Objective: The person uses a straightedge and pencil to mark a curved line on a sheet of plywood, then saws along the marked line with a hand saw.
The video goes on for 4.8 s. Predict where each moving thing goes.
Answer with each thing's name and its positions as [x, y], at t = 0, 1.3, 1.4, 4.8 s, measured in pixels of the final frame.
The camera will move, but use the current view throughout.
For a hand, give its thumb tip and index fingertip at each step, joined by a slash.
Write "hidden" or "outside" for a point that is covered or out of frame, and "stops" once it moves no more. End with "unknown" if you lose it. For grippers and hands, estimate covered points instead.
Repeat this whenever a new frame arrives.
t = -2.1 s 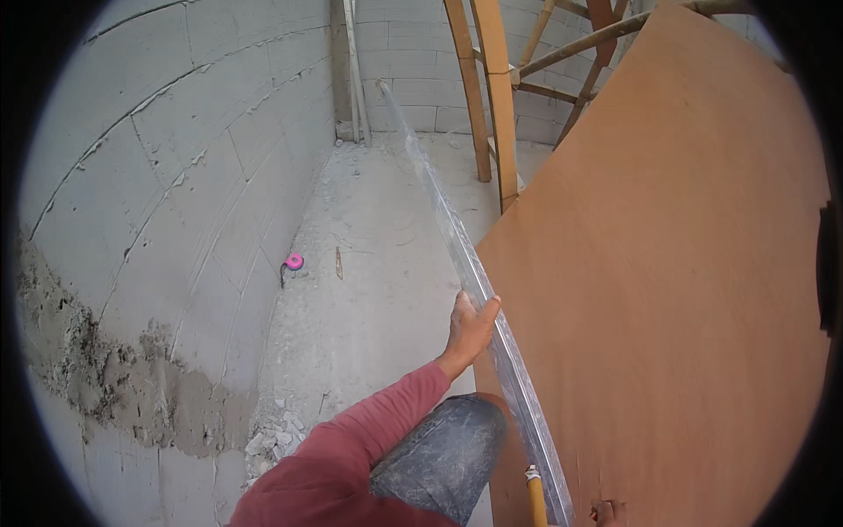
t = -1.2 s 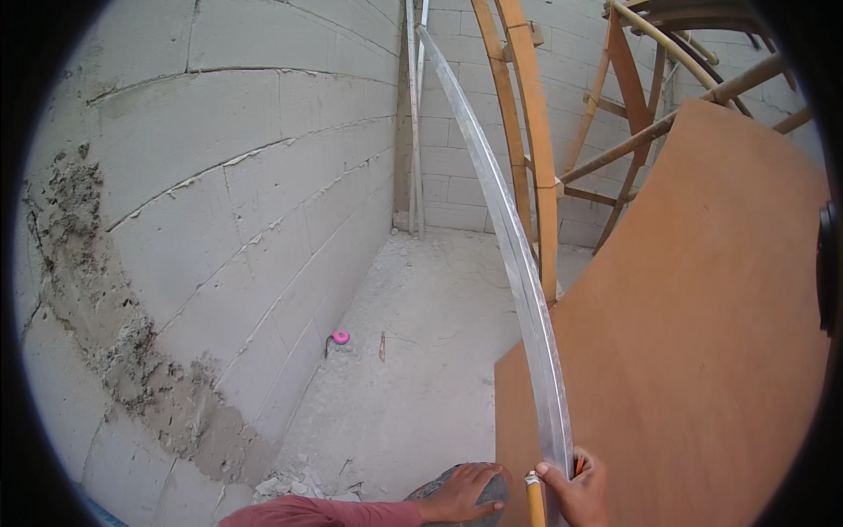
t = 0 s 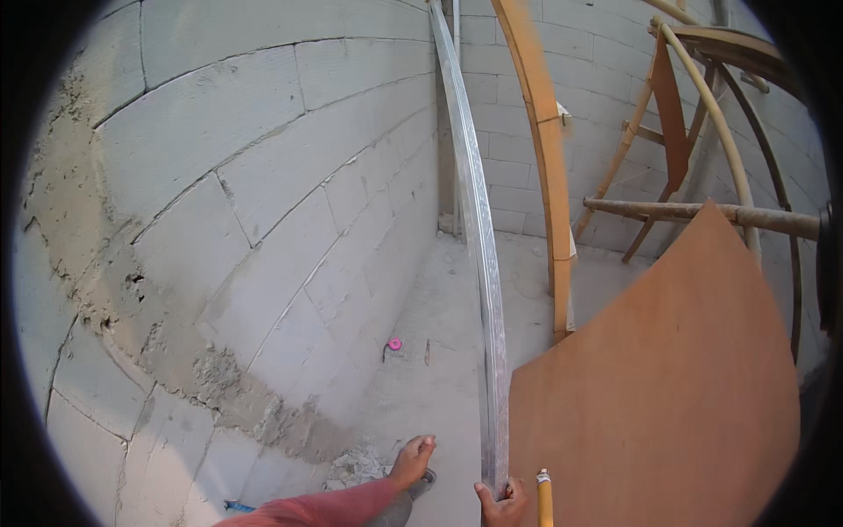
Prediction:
long aluminium straightedge: [486, 263] [453, 137] [453, 138] hidden
orange pencil: [508, 491] [587, 401] [585, 401] hidden
left hand: [436, 441]/[435, 435] [462, 140]/[450, 144] [461, 139]/[450, 144] [513, 395]/[511, 388]
right hand: [478, 484]/[501, 472] [593, 391]/[587, 399] [591, 393]/[586, 400] unknown

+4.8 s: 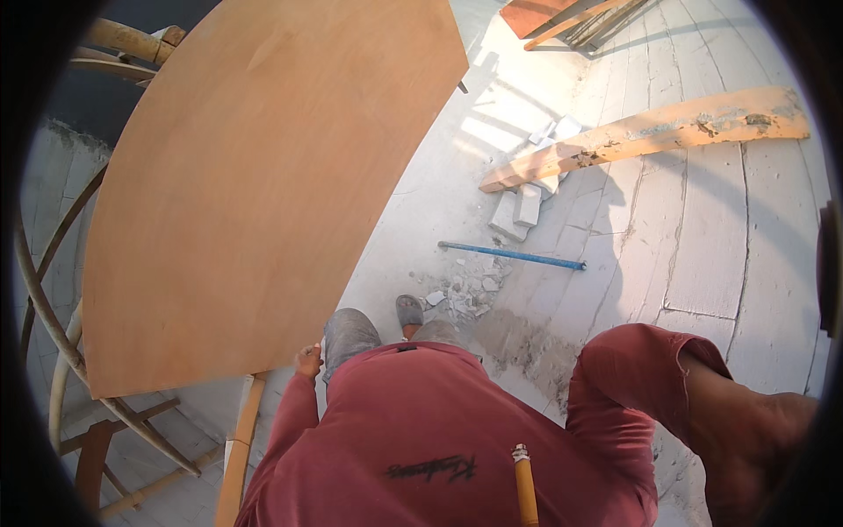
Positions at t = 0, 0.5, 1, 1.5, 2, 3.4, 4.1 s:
hand saw with orange handle: [462, 87] [462, 87] [462, 87] [462, 87] [462, 87] [440, 79] [444, 72]
left hand: [317, 343]/[317, 349] [316, 310]/[318, 324] [341, 122]/[334, 134] [436, 71]/[427, 95] [460, 40]/[453, 59] [522, 34]/[529, 52] [547, 42]/[545, 58]

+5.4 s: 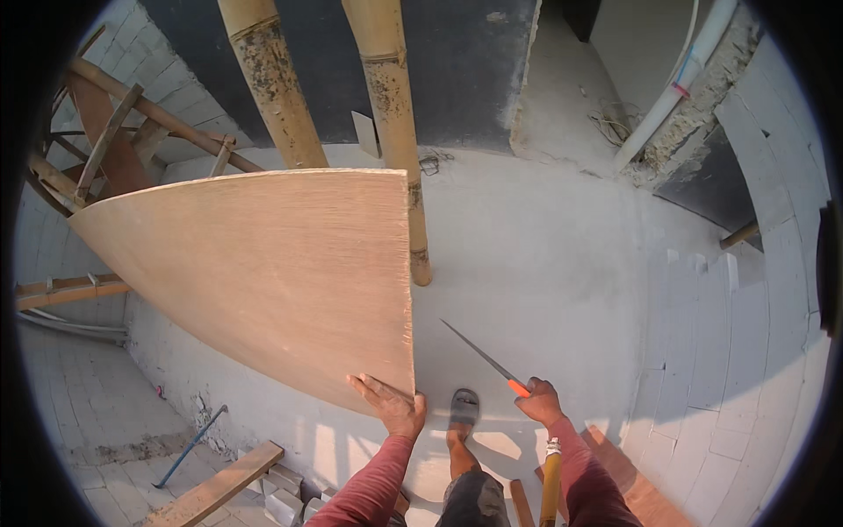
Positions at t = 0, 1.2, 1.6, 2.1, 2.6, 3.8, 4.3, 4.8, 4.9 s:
hand saw with orange handle: [494, 365] [167, 440] [105, 367] [95, 347] [97, 341] [142, 340] [131, 342] [135, 344] [134, 337]
cement-stained wooden beam: [211, 493] [211, 493] [211, 493] [211, 493] [211, 493] outside outside hidden hidden
blue crowbar: [191, 447] [191, 447] [191, 447] [191, 447] [196, 458] [151, 459] stops
left hand: [419, 392]/[360, 376] [258, 478]/[262, 479] [199, 455]/[209, 462] [188, 465]/[204, 479] [197, 485]/[207, 487] unknown
right hand: [520, 400]/[527, 395] [233, 438]/[233, 425] [134, 365]/[129, 351] [127, 326]/[127, 322] [115, 307]/[117, 307] [149, 316]/[150, 312] [144, 331]/[145, 326] stops

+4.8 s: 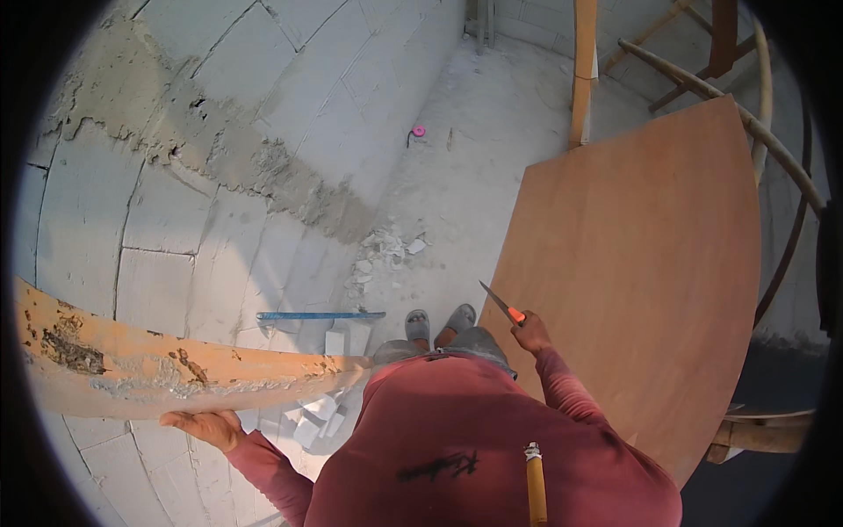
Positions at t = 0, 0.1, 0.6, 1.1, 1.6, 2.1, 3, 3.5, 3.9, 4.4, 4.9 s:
hand saw with orange handle: [504, 306] [514, 306] [538, 323] [558, 273] [564, 252] [558, 223] [566, 197] [575, 192] stops
cement-stained wooden beam: [171, 375] [155, 323] [287, 53] outside outside outside [495, 101] stops
left hand: [158, 421]/[156, 382] [131, 376]/[136, 332] [218, 21]/[239, 15] outside outside outside [441, 188]/[433, 180] [551, 171]/[547, 173] [602, 149]/[603, 151] [609, 154]/[602, 167] [610, 155]/[603, 169]
right hand: [515, 328]/[521, 320] [521, 330]/[528, 321] [532, 354]/[539, 349] [546, 301]/[557, 297] [549, 276]/[560, 275] [546, 247]/[558, 246] [534, 230]/[557, 222] [546, 226]/[568, 208] [553, 226]/[571, 204] [554, 226]/[571, 208] [551, 228]/[567, 210]

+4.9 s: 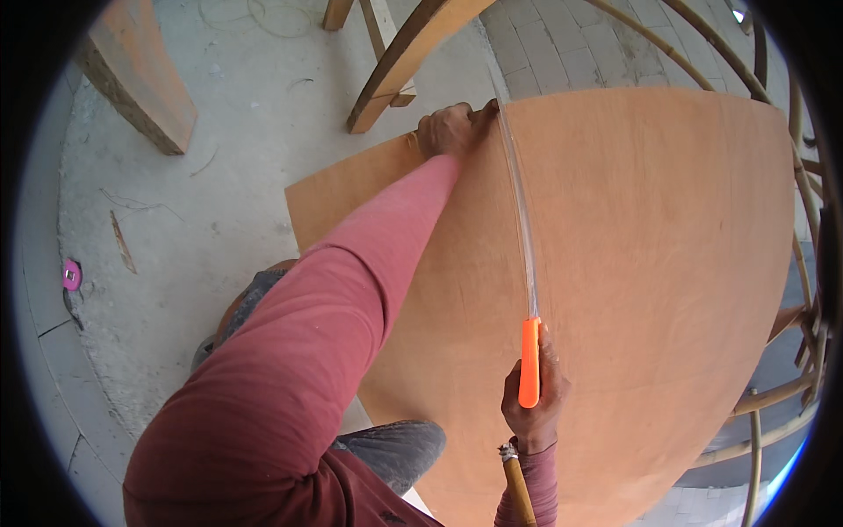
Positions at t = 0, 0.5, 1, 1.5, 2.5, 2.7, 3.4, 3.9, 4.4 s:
hand saw with orange handle: [528, 257] [528, 231] [535, 238] [531, 203] [546, 229] [539, 194] [524, 157] [523, 156] [526, 145]
right hand: [523, 365]/[548, 322] [533, 334]/[551, 286] [539, 346]/[555, 295] [545, 316]/[557, 270] [544, 335]/[563, 291] [546, 309]/[557, 265] [534, 256]/[546, 214] [535, 251]/[546, 200] [540, 244]/[549, 200]

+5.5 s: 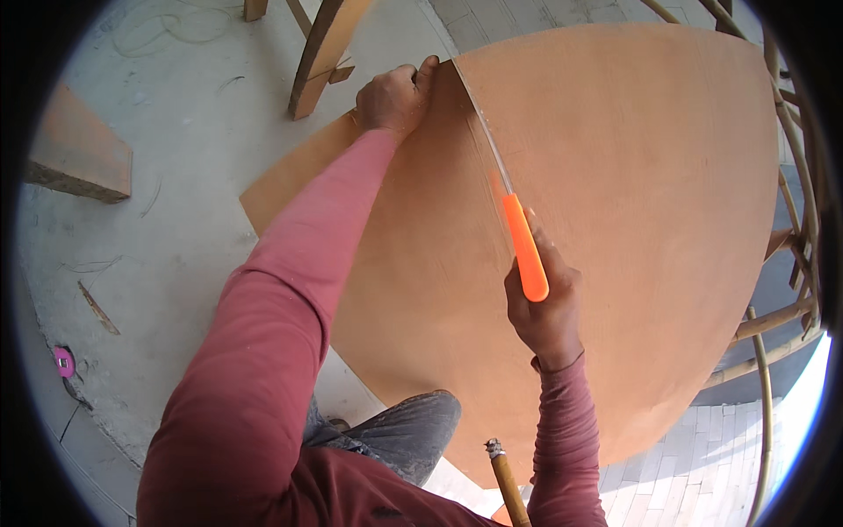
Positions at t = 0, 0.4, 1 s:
hand saw with orange handle: [501, 171] [496, 137] [501, 167]
right hand: [525, 275]/[535, 215] [511, 242]/[522, 184] [516, 270]/[530, 211]

